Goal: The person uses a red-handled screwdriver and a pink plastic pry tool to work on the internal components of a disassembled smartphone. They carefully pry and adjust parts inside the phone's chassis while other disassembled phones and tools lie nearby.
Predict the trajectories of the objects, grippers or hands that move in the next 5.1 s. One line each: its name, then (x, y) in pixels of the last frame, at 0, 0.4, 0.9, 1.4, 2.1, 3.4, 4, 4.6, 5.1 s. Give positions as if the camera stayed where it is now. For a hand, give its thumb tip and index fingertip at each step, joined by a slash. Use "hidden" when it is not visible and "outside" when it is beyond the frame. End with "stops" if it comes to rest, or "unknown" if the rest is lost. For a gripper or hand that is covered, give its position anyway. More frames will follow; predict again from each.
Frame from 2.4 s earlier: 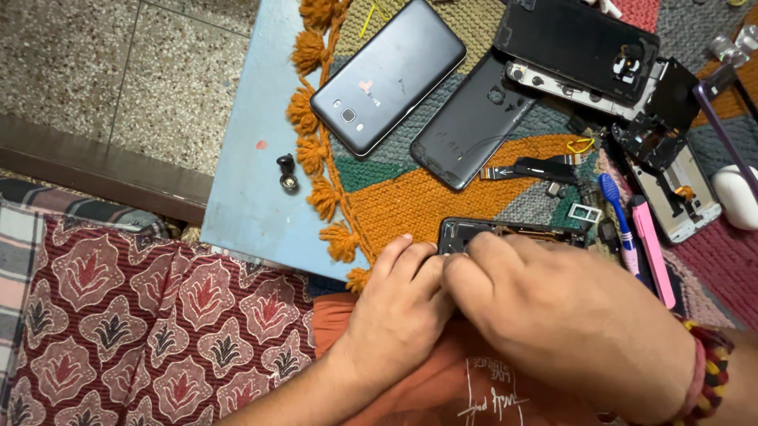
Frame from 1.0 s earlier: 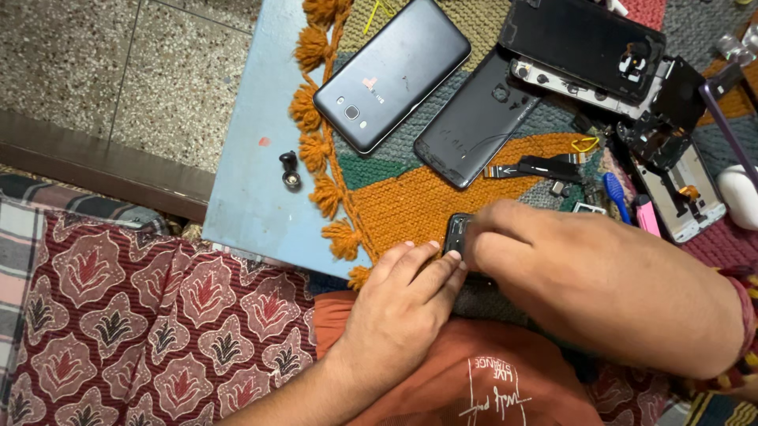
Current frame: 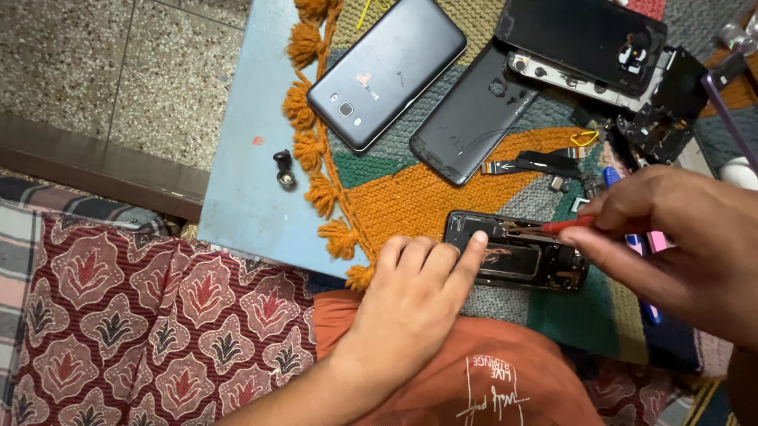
red-handled screwdriver: (571, 226) (583, 227) (577, 229) (566, 231) (541, 239) hidden (541, 242) (551, 238) (547, 238)
left hand: (456, 291)/(475, 235) (491, 300)/(485, 224) (494, 297)/(486, 221) (492, 297)/(484, 221) (486, 299)/(480, 221) (486, 305)/(483, 226) (486, 302)/(482, 225) stops
right hand: (579, 239)/(607, 224) (584, 247)/(614, 228) (575, 249)/(602, 230) (568, 251)/(588, 225) (559, 279)/(564, 261) (561, 289)/(540, 250) (557, 277)/(556, 244) (569, 272)/(568, 233) (564, 266)/(561, 235)

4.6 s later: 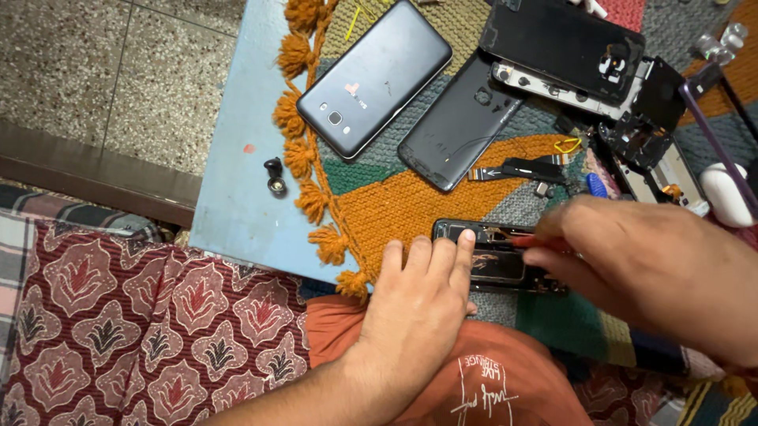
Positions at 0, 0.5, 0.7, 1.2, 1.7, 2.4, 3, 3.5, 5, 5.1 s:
red-handled screwdriver: (531, 241) (527, 241) (526, 242) (524, 242) (519, 247) (526, 253) (539, 253) (609, 227) (547, 252) (545, 253)
left hand: (471, 306)/(465, 229) (471, 303)/(465, 228) (469, 303)/(465, 228) (470, 300)/(464, 226) (471, 303)/(464, 228) (474, 312)/(467, 234) (476, 317)/(467, 235) (476, 319)/(470, 242) (461, 269)/(454, 247) (459, 269)/(454, 252)
right hand: (549, 276)/(547, 236) (545, 269)/(541, 238) (542, 278)/(544, 247) (541, 276)/(543, 245) (530, 288)/(540, 261) (542, 296)/(551, 269) (542, 289)/(540, 249) (612, 242)/(661, 198) (557, 264)/(593, 243) (555, 265)/(592, 244)

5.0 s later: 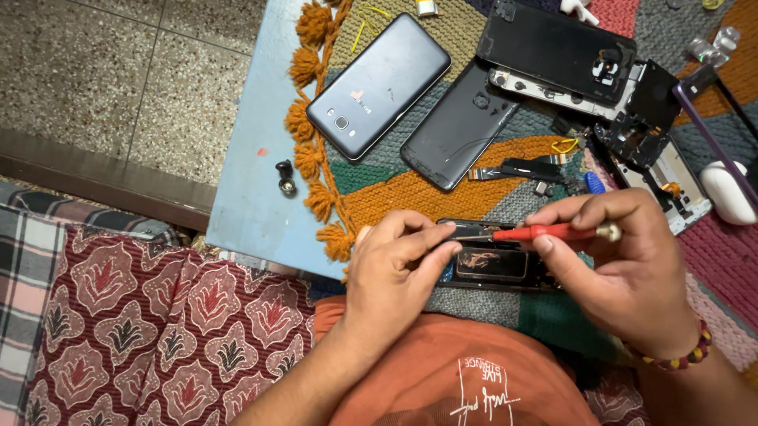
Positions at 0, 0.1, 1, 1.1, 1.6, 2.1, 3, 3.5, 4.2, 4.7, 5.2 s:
red-handled screwdriver: (539, 233) (537, 234) (524, 248) (528, 246) (526, 268) (541, 263) (490, 246) (510, 232) (525, 225) (574, 241) (580, 248)
left hand: (456, 250)/(450, 230) (454, 251)/(450, 235) (454, 263)/(447, 227) (447, 266)/(439, 218) (442, 252)/(429, 203) (431, 274)/(430, 258) (435, 295)/(431, 259) (439, 288)/(436, 258) (438, 285)/(450, 234) (475, 300)/(467, 239) (484, 291)/(478, 235)
right hand: (548, 245)/(582, 222) (547, 246)/(581, 223) (530, 265)/(557, 244) (534, 263)/(564, 242) (530, 287)/(563, 268) (542, 279)/(580, 261) (493, 266)/(517, 243) (510, 253)/(543, 231) (527, 246)/(563, 223) (578, 256)/(615, 241) (582, 262)/(618, 248)

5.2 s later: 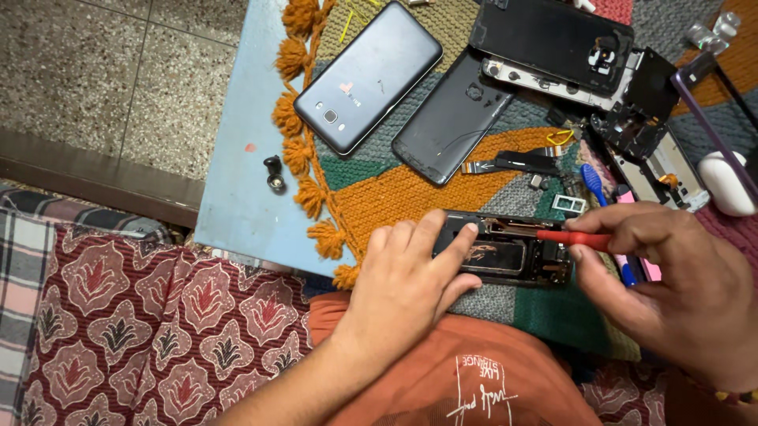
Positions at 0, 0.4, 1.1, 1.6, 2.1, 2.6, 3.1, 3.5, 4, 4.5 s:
red-handled screwdriver: (578, 239) (582, 237) (559, 236) (497, 247) (472, 242) (442, 243) stops
open black phone chassis with copper parts: (501, 248) (503, 246) (492, 245) (484, 245) (476, 243) (471, 245) (430, 238) (486, 231) (443, 239) (459, 243)
left hand: (477, 286)/(470, 227) (481, 293)/(470, 224) (431, 278)/(421, 235) (436, 292)/(433, 247) (430, 291)/(425, 245) (429, 291)/(427, 246) (431, 287)/(424, 253) (431, 286)/(425, 247) stops
right hand: (581, 254)/(619, 238) (585, 253)/(625, 234) (559, 253)/(601, 235) (500, 268)/(533, 247) (476, 262)/(498, 240) (456, 276)/(471, 253) (445, 283)/(445, 259) (445, 279)/(444, 261) (457, 274)/(456, 242) (478, 266)/(463, 241)

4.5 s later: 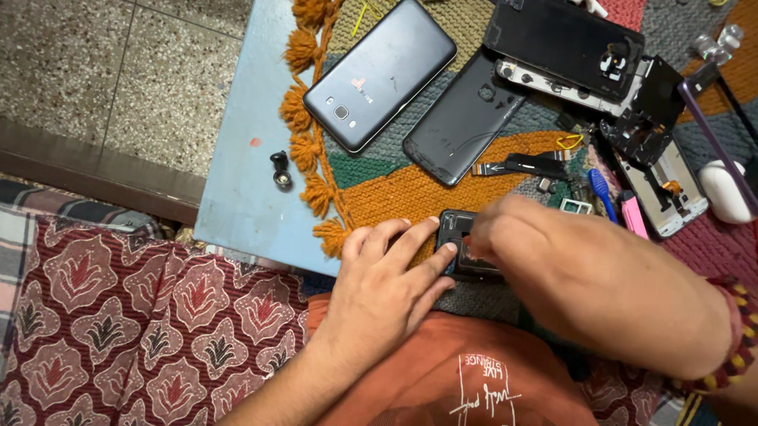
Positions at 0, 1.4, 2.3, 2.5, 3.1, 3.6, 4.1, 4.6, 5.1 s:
red-handled screwdriver: (470, 247) (559, 233) (590, 275) (584, 280) (518, 283) (506, 280) (508, 280) (584, 276) (584, 283)
open black phone chassis with copper parts: (480, 247) (507, 249) (523, 250) (521, 250) (513, 244) (507, 243) (506, 243) (519, 225) (539, 227)
left hand: (448, 287)/(449, 248) (450, 286)/(451, 250) (448, 294)/(469, 228) (454, 284)/(470, 227) (450, 285)/(461, 226) (445, 287)/(457, 225) (445, 286)/(455, 226) (471, 292)/(461, 232) (500, 295)/(504, 273)
right hand: (505, 273)/(491, 247) (563, 248)/(585, 232) (600, 284)/(629, 271) (591, 293)/(618, 279) (513, 307)/(545, 282) (503, 303)/(531, 279) (508, 300)/(533, 277) (605, 263)/(614, 266) (608, 268)/(613, 274)

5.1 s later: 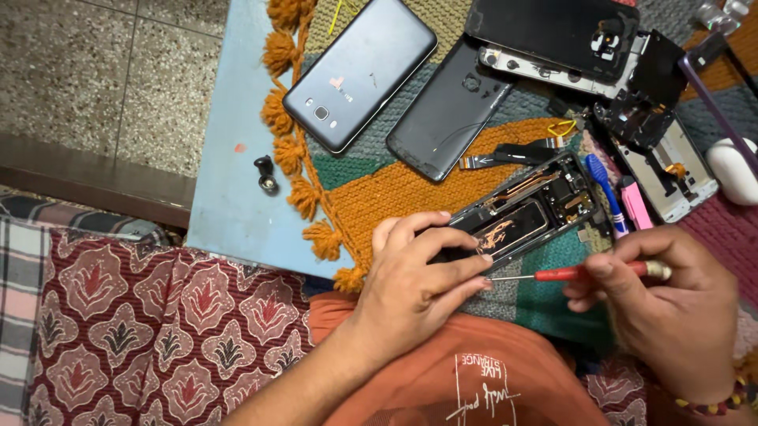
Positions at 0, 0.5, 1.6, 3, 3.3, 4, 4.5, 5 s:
red-handled screwdriver: (578, 273) (578, 271) (560, 285) (524, 287) (517, 289) (471, 300) (475, 299) (482, 291)
open black phone chassis with copper parts: (521, 215) (522, 213) (518, 213) (498, 213) (494, 214) (498, 218) stops
left hand: (483, 290)/(486, 266) (483, 285)/(485, 273) (477, 286)/(479, 271) (450, 288)/(452, 243) stops
right hand: (602, 256)/(609, 262) (601, 255)/(611, 260) (561, 309)/(592, 282) (522, 315)/(541, 296) (515, 314)/(537, 299) (496, 374)/(485, 340) (505, 342)/(483, 307) (507, 335)/(497, 294)

